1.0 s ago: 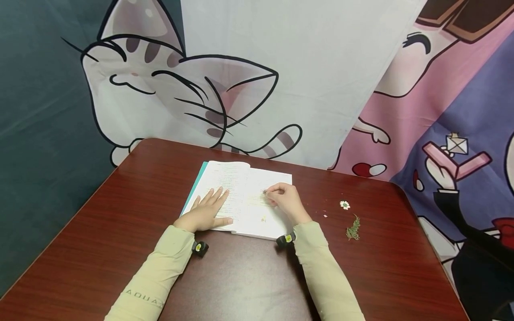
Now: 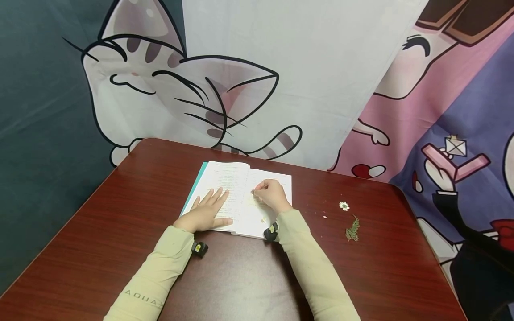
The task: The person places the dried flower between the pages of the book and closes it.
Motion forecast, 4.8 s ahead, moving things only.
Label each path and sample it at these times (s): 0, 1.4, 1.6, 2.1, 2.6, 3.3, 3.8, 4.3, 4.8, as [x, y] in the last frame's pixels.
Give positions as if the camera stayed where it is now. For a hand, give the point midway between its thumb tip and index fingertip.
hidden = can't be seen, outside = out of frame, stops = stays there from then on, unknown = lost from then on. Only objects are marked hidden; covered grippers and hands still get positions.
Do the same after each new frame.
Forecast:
right hand: [254, 193] [287, 197] [291, 199] [290, 202] [292, 198] [289, 189] [264, 187] [246, 189] [242, 191]

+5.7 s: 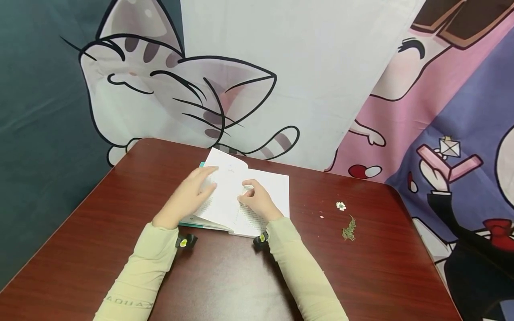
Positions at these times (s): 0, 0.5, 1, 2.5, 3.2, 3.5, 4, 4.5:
white dried daisy: [341, 206] [341, 206] [341, 206] [339, 206] [339, 206] [340, 206] [337, 202] [327, 198]
left hand: [214, 176] [230, 205] [229, 209] [228, 209] unknown
right hand: [239, 191] [240, 190] [251, 191] [341, 205] [342, 210] [342, 209] [338, 206] [327, 200]

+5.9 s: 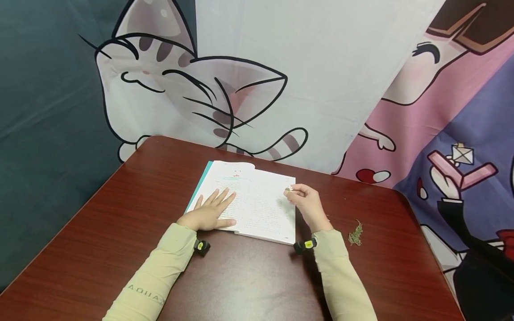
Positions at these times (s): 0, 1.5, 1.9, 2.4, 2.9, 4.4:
white dried daisy: [288, 190] [259, 187] stops
right hand: [286, 192] [258, 189] [258, 188] [269, 184] [287, 190] [294, 194]

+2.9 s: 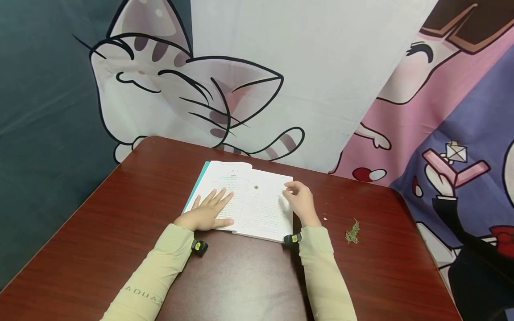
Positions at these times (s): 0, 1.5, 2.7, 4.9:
right hand: [284, 189] [291, 193] [281, 189] [241, 195]

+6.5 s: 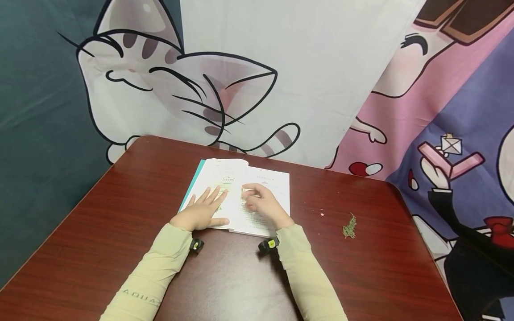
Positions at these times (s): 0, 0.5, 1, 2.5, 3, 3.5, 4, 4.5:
green dried leaf sprig: [350, 227] [350, 227] [350, 227] [349, 227] [346, 224] [345, 222] [340, 215] [327, 210]
right hand: [244, 194] [269, 188] [306, 188] [352, 236] [348, 233] [347, 229] [343, 217] [329, 211]

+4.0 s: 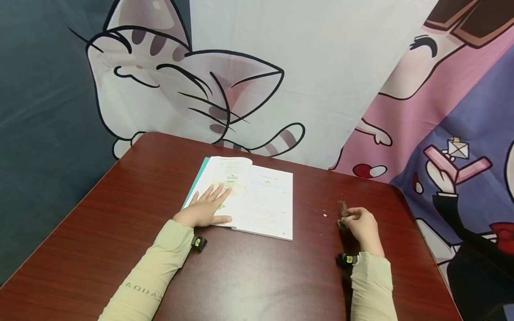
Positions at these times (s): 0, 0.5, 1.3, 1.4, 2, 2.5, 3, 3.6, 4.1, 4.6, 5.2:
green dried leaf sprig: [343, 216] [331, 210] [312, 204] [309, 202] [289, 192] [268, 193] [260, 191] [256, 189] stops
right hand: [346, 218] [332, 212] [313, 205] [311, 204] [289, 196] [268, 195] [260, 192] [255, 191] [253, 192] [259, 189] [250, 200]

